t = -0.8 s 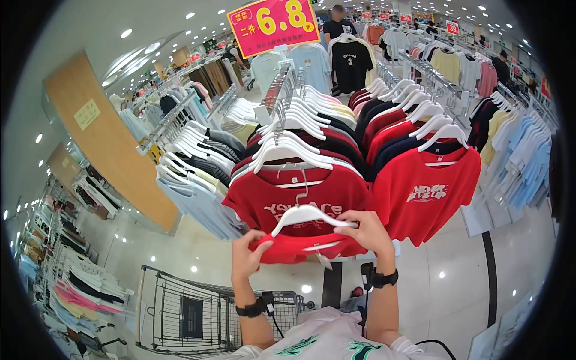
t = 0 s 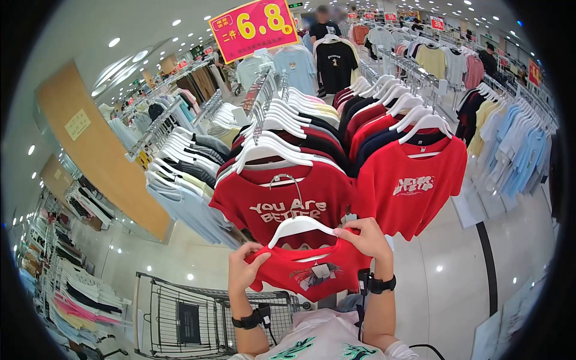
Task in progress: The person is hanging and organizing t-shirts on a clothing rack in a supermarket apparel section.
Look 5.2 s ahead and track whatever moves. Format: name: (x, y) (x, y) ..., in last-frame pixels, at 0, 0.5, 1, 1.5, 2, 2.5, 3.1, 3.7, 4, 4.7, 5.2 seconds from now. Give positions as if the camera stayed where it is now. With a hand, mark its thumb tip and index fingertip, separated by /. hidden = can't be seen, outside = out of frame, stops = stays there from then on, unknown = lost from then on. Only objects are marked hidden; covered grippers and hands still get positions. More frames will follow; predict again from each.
bright red graphic t-shirt on a white hanger: (308, 268) (311, 265) (308, 268) (303, 268) (298, 268) (297, 269) (305, 270) (310, 271) (313, 271) (292, 252) (297, 255)
left hand: (269, 252)/(263, 248) (276, 251)/(270, 246) (273, 253)/(269, 249) (268, 255)/(263, 250) (264, 256)/(259, 252) (265, 258)/(260, 254) (273, 256)/(268, 251) (280, 257)/(276, 253) (283, 258)/(279, 254) (259, 233)/(253, 230) (267, 236)/(262, 233)
right hand: (336, 230)/(341, 230) (344, 229)/(350, 230) (339, 231)/(347, 233) (332, 230)/(335, 229) (325, 230)/(330, 229) (324, 231)/(329, 229) (334, 232)/(339, 231) (339, 234)/(343, 233) (341, 235)/(345, 233) (318, 218)/(325, 212) (321, 221)/(326, 218)

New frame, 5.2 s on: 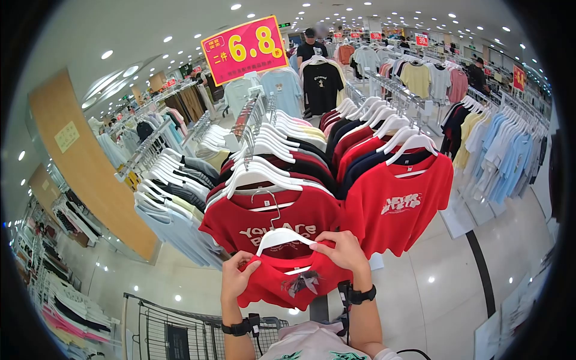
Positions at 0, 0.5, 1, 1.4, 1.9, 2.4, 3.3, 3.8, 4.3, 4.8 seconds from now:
bright red graphic t-shirt on a white hanger: (290, 277) (290, 280) (291, 280) (291, 279) (276, 275) (268, 246) (251, 199) (252, 195) (249, 197) (248, 200)
left hand: (259, 260)/(254, 257) (259, 262)/(254, 259) (264, 266)/(260, 262) (263, 265)/(258, 262) (255, 268)/(249, 265) (245, 239)/(238, 236) (232, 203)/(227, 196) (230, 200)/(228, 190) stops
right hand: (313, 244)/(317, 241) (309, 246)/(313, 243) (311, 249)/(316, 246) (304, 247)/(312, 247) (290, 246)/(299, 244) (287, 211)/(289, 209) (275, 191)/(279, 183) stops

